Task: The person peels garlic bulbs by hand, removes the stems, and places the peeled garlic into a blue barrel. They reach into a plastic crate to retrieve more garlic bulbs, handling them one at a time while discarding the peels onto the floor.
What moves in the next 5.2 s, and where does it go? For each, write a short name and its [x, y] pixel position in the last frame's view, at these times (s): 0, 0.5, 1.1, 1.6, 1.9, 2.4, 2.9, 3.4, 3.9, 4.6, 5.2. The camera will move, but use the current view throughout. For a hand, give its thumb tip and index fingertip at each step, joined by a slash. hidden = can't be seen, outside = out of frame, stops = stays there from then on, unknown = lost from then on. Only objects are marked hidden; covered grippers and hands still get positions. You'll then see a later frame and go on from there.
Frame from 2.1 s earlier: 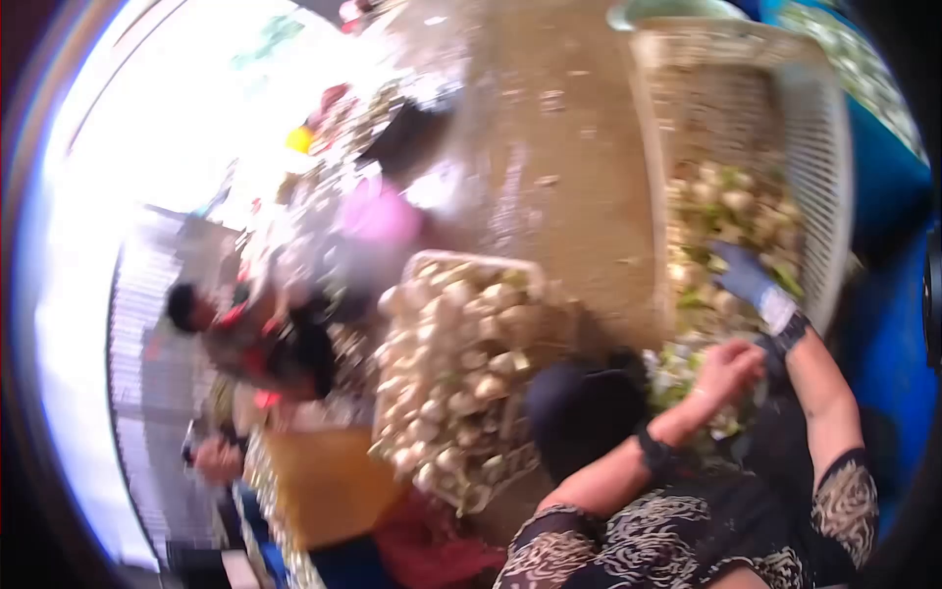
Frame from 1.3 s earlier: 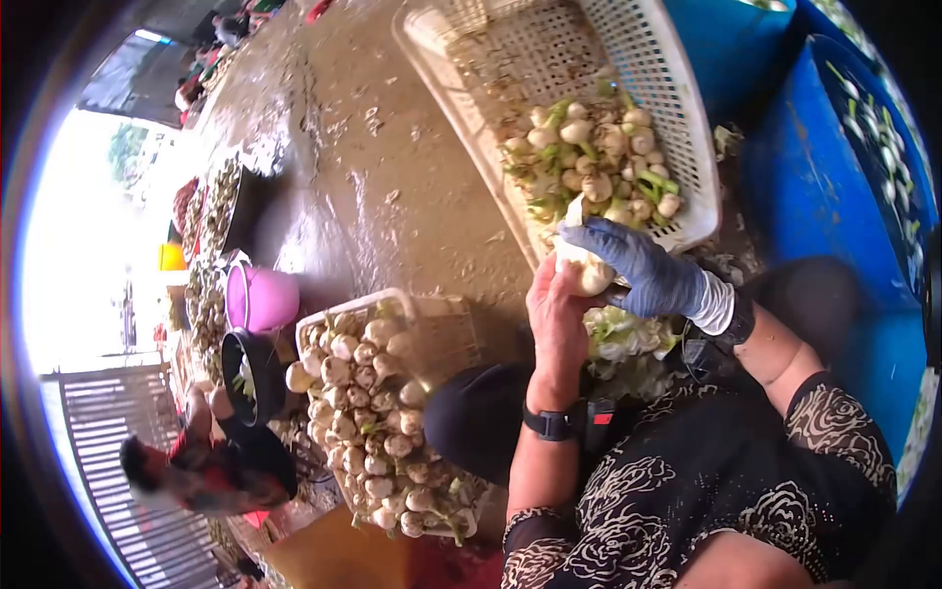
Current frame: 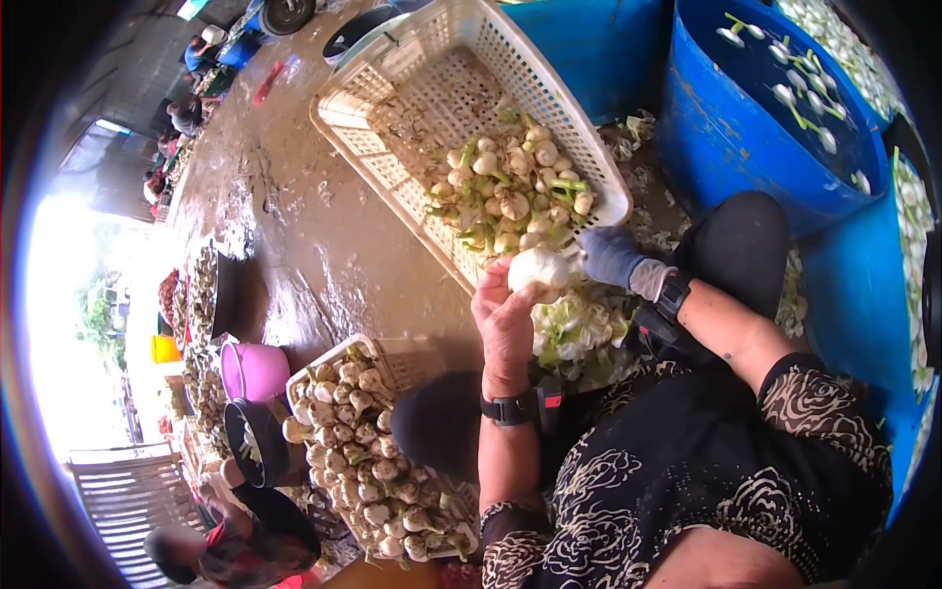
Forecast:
large white garlic bulb with short green stem: [539, 274] [503, 281] [530, 284] [546, 286] [547, 289] [532, 272] [538, 280] [548, 273] [549, 274] [554, 282] [572, 286]
small metal peeling knife: hidden [549, 259] [557, 265] [576, 283] hidden hidden hidden hidden hidden hidden hidden
left hand: [531, 284]/[518, 254] [496, 276]/[495, 257] [501, 275]/[515, 260] [526, 272]/[549, 267] [542, 277]/[549, 274] [533, 280]/[523, 250] [512, 278]/[528, 257] [552, 280]/[541, 254] [556, 288]/[537, 256] [562, 303]/[545, 260] [575, 307]/[554, 269]
right hand: [582, 254]/[588, 246] [535, 269]/[532, 252] [553, 267]/[545, 263] [570, 287]/[584, 277] [568, 271]/[575, 268] [557, 262]/[546, 251] [552, 261]/[538, 238] [576, 263]/[573, 242] [592, 267]/[593, 247] [600, 224]/[604, 215] [599, 241]/[585, 226]

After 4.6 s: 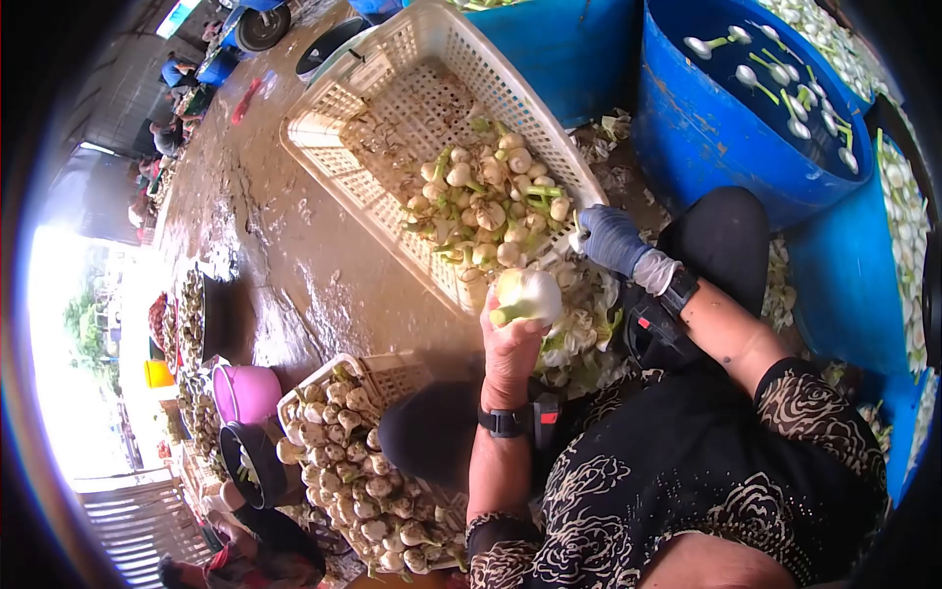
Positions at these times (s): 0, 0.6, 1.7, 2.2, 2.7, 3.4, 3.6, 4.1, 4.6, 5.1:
large white garlic bulb with short green stem: [528, 297] [547, 300] [541, 294] [560, 311] [557, 293] [555, 137] hidden hidden hidden hidden
small white garlic bulb with green stem: hidden hidden hidden hidden hidden hidden hidden [488, 252] [505, 280] [519, 273]
left hand: [537, 319]/[519, 275] [552, 322]/[528, 284] [558, 308]/[517, 263] [567, 327]/[539, 258] [572, 302]/[564, 299] [599, 337]/[582, 296] [589, 333]/[575, 313] [487, 276]/[482, 271] [494, 285]/[491, 260] [529, 289]/[508, 279]
right hand: [577, 231]/[580, 222] [576, 249]/[561, 234] [561, 274]/[547, 253] [540, 273]/[535, 264] [561, 280]/[556, 267] [560, 125]/[557, 126] [504, 258]/[488, 243] [506, 266]/[497, 236] [558, 279]/[566, 262] [510, 264]/[518, 262]

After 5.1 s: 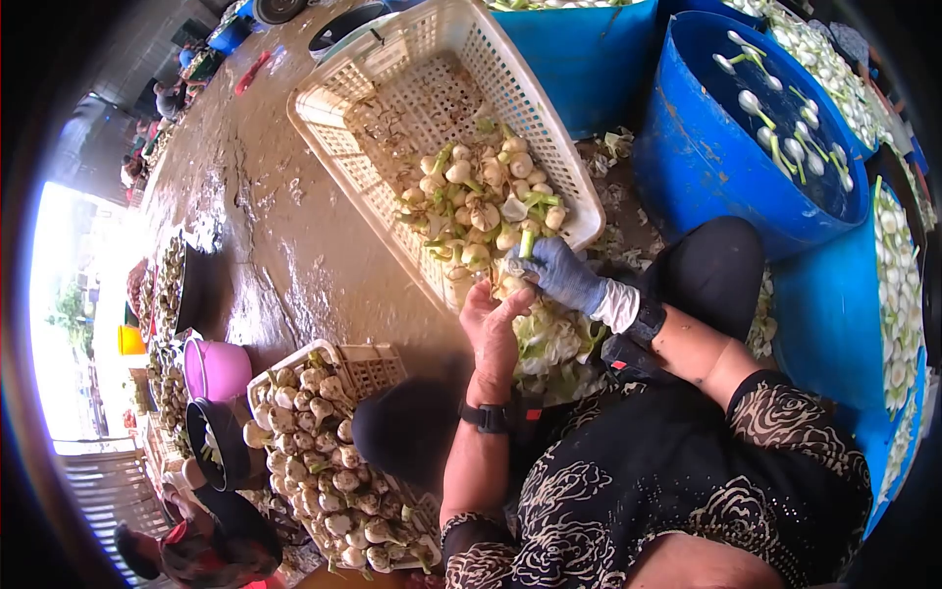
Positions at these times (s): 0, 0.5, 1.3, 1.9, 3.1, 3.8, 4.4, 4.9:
small white garlic bulb with green stem: [515, 274] [512, 288] [507, 289] [519, 295] [531, 289] [532, 292] hidden hidden
left hand: [526, 291]/[504, 279] [479, 279]/[515, 271] [529, 288]/[505, 268] [543, 304]/[510, 283] [533, 303]/[526, 269] [552, 308]/[543, 297] [331, 356]/[428, 367] [402, 243]/[365, 226]
right hand: [507, 264]/[515, 264] [532, 278]/[522, 265] [541, 257]/[545, 245] [537, 289]/[537, 280] [556, 247]/[556, 243] [556, 271]/[559, 259] [416, 222]/[417, 203] [460, 194]/[458, 201]

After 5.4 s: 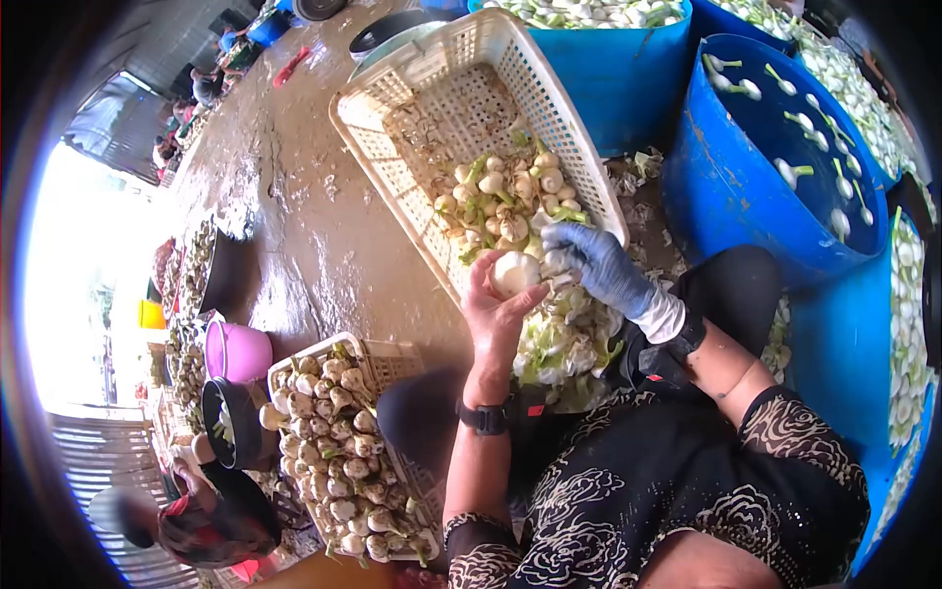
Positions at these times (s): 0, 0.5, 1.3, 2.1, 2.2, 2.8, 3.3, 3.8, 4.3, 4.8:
white garlic bulb with long green stem: [517, 274] [534, 281] [533, 287] [532, 295] [533, 296] [547, 307] [568, 325] [542, 307] [773, 103] hidden
small metal peeling knife: [556, 261] hidden hidden [563, 294] [565, 293] hidden hidden hidden hidden hidden
left hand: [545, 286]/[507, 250] [547, 293]/[520, 264] [544, 302]/[521, 265] [535, 291]/[537, 280] [540, 292]/[537, 285] [545, 301]/[554, 281] [573, 337]/[578, 297] [536, 307]/[546, 284] [571, 305]/[576, 300] [522, 285]/[530, 286]
right hand: [550, 256]/[546, 234] [561, 267]/[559, 265] [567, 254]/[571, 254] [556, 296]/[555, 291] [558, 294]/[561, 292] [567, 290]/[561, 287] [593, 305]/[579, 298] [610, 297]/[597, 288] [761, 106]/[743, 99] [501, 271]/[492, 257]

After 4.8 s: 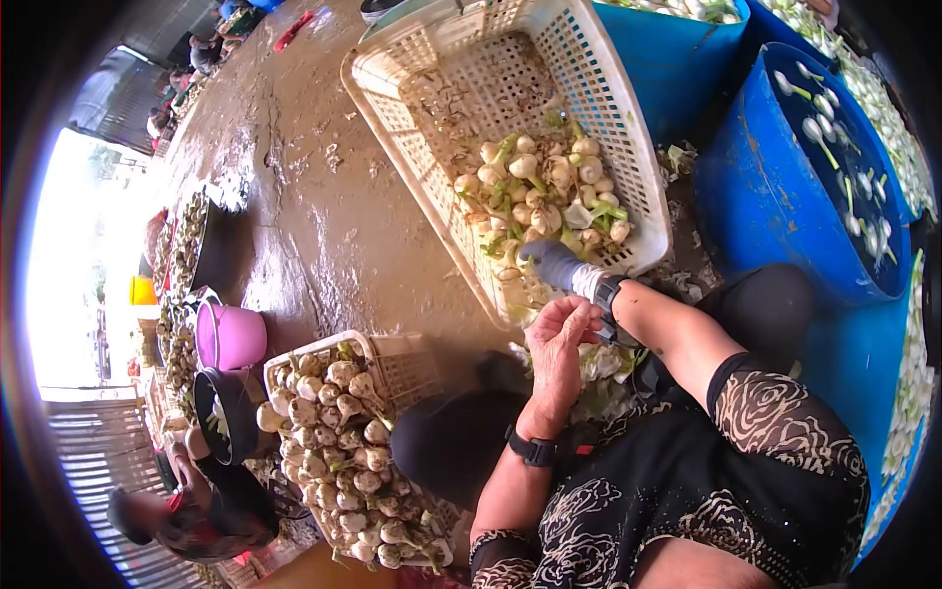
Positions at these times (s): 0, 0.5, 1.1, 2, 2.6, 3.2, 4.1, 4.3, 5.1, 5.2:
white garlic bulb with green stem: hidden [570, 278] [590, 296] [587, 300] [579, 308] [589, 315] [609, 320] [605, 318] [596, 353] [587, 340]
small metal peeling knife: hidden hidden hidden [614, 294] [615, 304] [617, 313] hidden hidden hidden hidden
left hand: [580, 304]/[587, 303] [568, 293]/[553, 260] [599, 307]/[570, 277] [597, 307]/[564, 290] [552, 304]/[555, 280] [596, 303]/[586, 287] [604, 328]/[604, 287] [620, 318]/[603, 286] [567, 323]/[587, 312] [560, 307]/[574, 299]
right hand: [530, 265]/[521, 249] [592, 265]/[575, 259] [618, 273]/[611, 267] [611, 287]/[611, 280] [625, 273]/[631, 269] [607, 313]/[615, 307] [617, 329]/[611, 325] [619, 325]/[609, 316] [685, 327]/[670, 303] [663, 325]/[654, 290]

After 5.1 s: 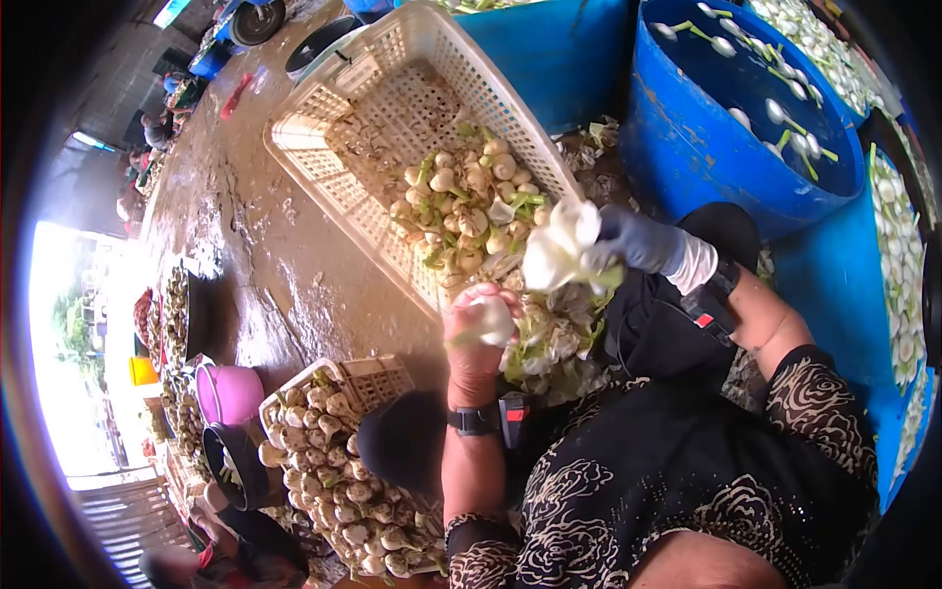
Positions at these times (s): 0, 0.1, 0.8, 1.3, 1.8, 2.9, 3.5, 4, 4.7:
white garlic bulb with green stem: [489, 320] [481, 311] [728, 50] hidden hidden hidden hidden hidden hidden
white garlic bulb with green stem: hidden hidden hidden [469, 231] [500, 270] [459, 291] [494, 291] [510, 298] [524, 296]
small metal peeling knife: hidden hidden hidden hidden [529, 264] [531, 267] [523, 283] hidden hidden
left hand: [470, 302]/[491, 289] [468, 291]/[483, 282] [490, 279]/[500, 275] [468, 285]/[464, 277] [502, 276]/[487, 251] [453, 290]/[455, 265] [506, 294]/[493, 272] [516, 290]/[524, 284] [489, 278]/[521, 294]
right hand: [583, 279]/[569, 262] [581, 287]/[563, 256] [483, 190]/[473, 179] [471, 239]/[462, 224] [510, 242]/[502, 237] [539, 261]/[538, 255] [519, 285]/[514, 280] [531, 286]/[527, 279] [526, 283]/[519, 261]

